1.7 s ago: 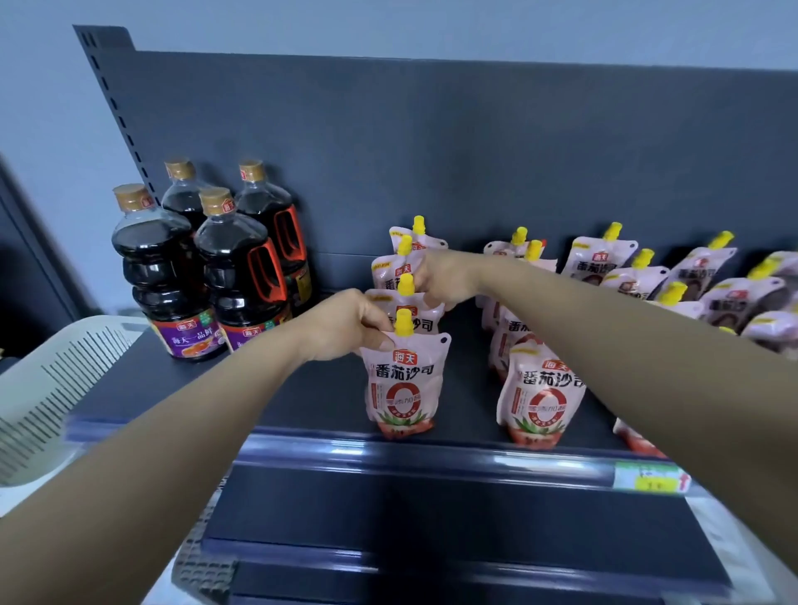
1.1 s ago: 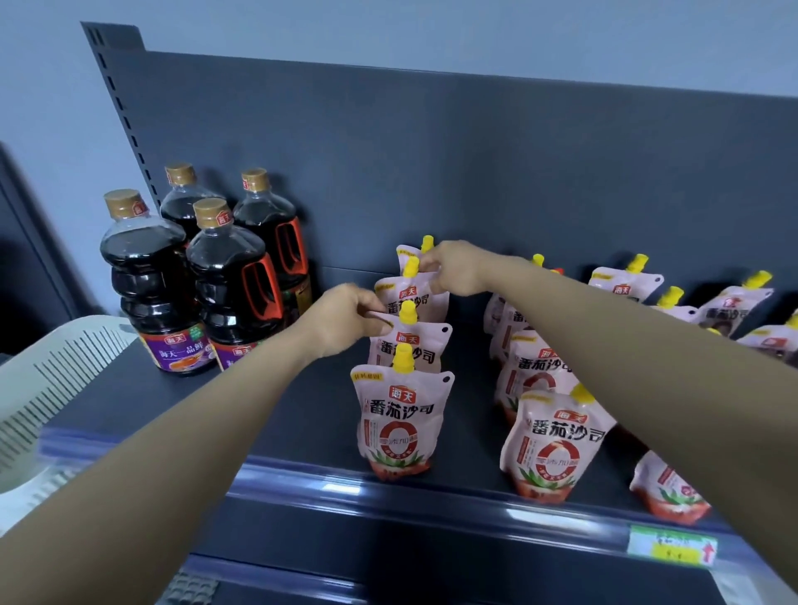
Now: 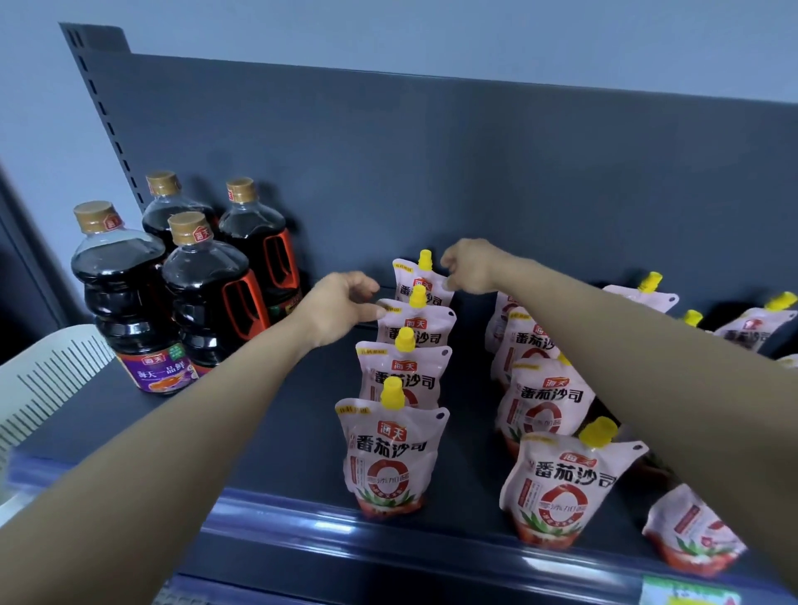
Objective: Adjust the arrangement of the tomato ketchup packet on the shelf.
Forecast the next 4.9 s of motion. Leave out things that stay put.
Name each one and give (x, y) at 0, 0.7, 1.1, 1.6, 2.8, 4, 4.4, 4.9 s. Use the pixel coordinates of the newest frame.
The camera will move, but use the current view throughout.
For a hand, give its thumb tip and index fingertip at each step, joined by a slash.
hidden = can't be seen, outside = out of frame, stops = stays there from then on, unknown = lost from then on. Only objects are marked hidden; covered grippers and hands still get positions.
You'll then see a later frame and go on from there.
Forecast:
pink ketchup pouch with yellow cap: (544, 402) (544, 402) (544, 402) (544, 402) (559, 389) (556, 394) stops
pink ketchup pouch with yellow cap: (524, 339) (524, 339) (524, 339) (524, 339) (524, 339) (546, 332) (539, 333) (537, 338)
left hand: (383, 312)/(380, 296) (390, 310)/(393, 315) (393, 293)/(387, 298) (376, 425)/(380, 420) (554, 454)/(549, 439) (532, 377)/(520, 365) (516, 369)/(510, 378) (522, 362)/(525, 359)
right hand: (454, 282)/(461, 284) (454, 282)/(449, 290) (450, 294)/(438, 297) (421, 360)/(445, 360) (594, 382)/(585, 358) (570, 323)/(590, 334) (557, 321)/(589, 334) (578, 322)/(566, 321)

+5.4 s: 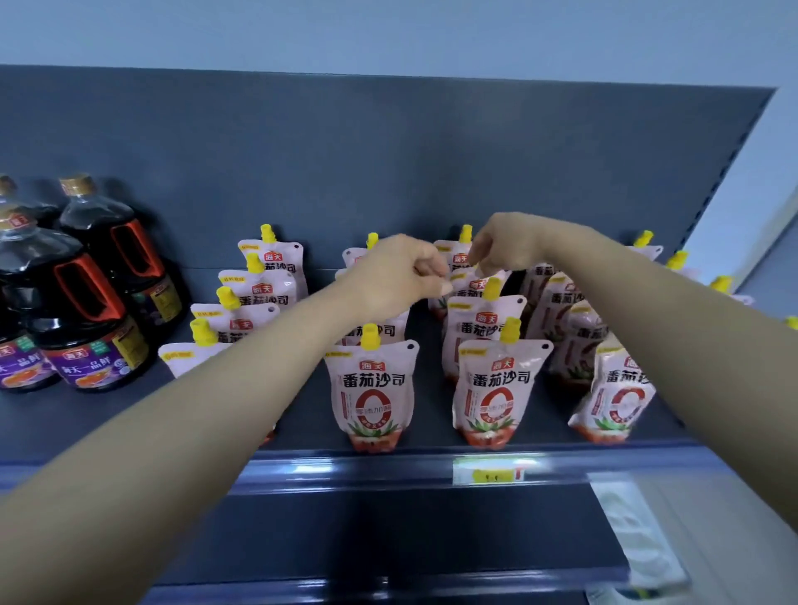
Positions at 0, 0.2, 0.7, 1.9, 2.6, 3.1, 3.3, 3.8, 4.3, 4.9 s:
pink ketchup pouch with yellow cap: (581, 339) (581, 339) (581, 339) (581, 339) (581, 339) (616, 321) stops
pink ketchup pouch with yellow cap: (557, 299) (557, 299) (557, 299) (557, 299) (557, 299) (557, 299) (557, 299) (557, 299) (598, 284) (591, 286)
left hand: (447, 283)/(448, 273) (486, 343)/(487, 330) (479, 355)/(484, 361) (455, 302)/(457, 306) (607, 326)/(608, 310) (609, 353)/(592, 359) (616, 357)/(604, 362) (582, 301)/(583, 286) (589, 324)/(591, 321) (600, 306)/(593, 315)
right hand: (479, 272)/(469, 263) (498, 299)/(491, 286) (511, 313)/(513, 311) (483, 259)/(482, 268) (640, 284)/(622, 273) (647, 313)/(635, 309) (624, 315)/(650, 322) (645, 267)/(646, 279) (586, 276)/(602, 283) (596, 267)/(574, 249)

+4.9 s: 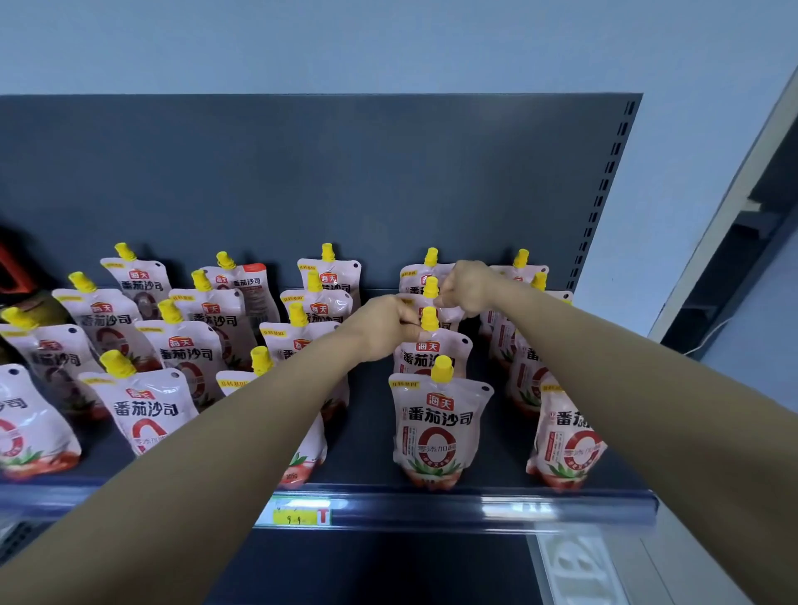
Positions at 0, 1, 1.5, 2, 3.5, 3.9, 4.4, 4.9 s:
pink ketchup pouch with yellow cap: (433, 353) (433, 351) (470, 354) stops
pink ketchup pouch with yellow cap: (530, 374) (530, 374) (530, 374) (530, 374) (530, 374) (530, 374) (543, 355) (534, 358)
pink ketchup pouch with yellow cap: (506, 337) (506, 337) (506, 337) (506, 337) (506, 337) (528, 307) stops
left hand: (428, 333)/(425, 343) (408, 325)/(416, 332) (478, 391)/(472, 382) (463, 389)/(466, 382) (564, 345)/(559, 355) (518, 322)/(518, 310) (536, 325)/(531, 329) (538, 333)/(522, 337)
right hand: (448, 290)/(436, 269) (481, 314)/(462, 318) (543, 380)/(530, 372) (566, 390)/(552, 396) (571, 275)/(570, 291) (555, 296)/(576, 313) (549, 263)/(543, 248) (548, 272)/(542, 280)

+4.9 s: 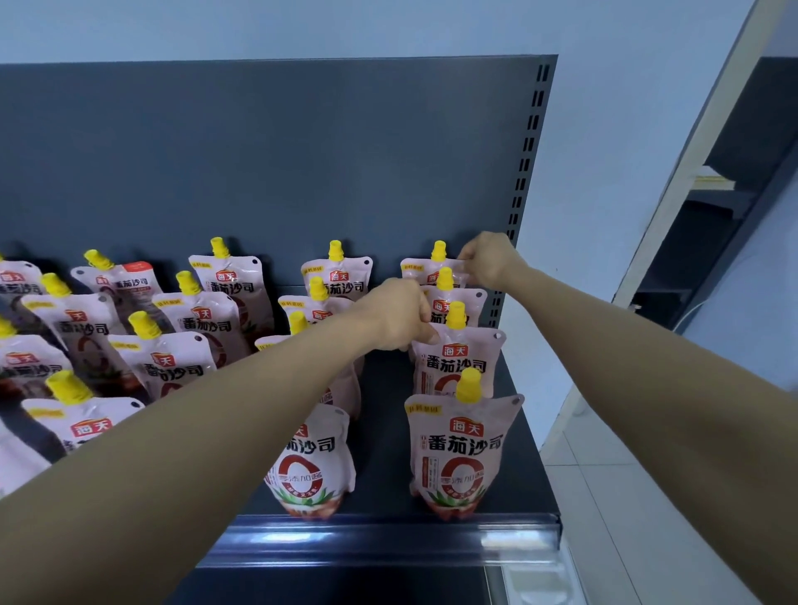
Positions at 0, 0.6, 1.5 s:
pink ketchup pouch with yellow cap: (456, 358) (463, 340) (463, 340)
left hand: (436, 336)/(412, 342) (463, 408)/(458, 398) (277, 425)/(293, 411)
right hand: (469, 263)/(466, 272) (485, 255)/(480, 248) (444, 409)/(436, 408)

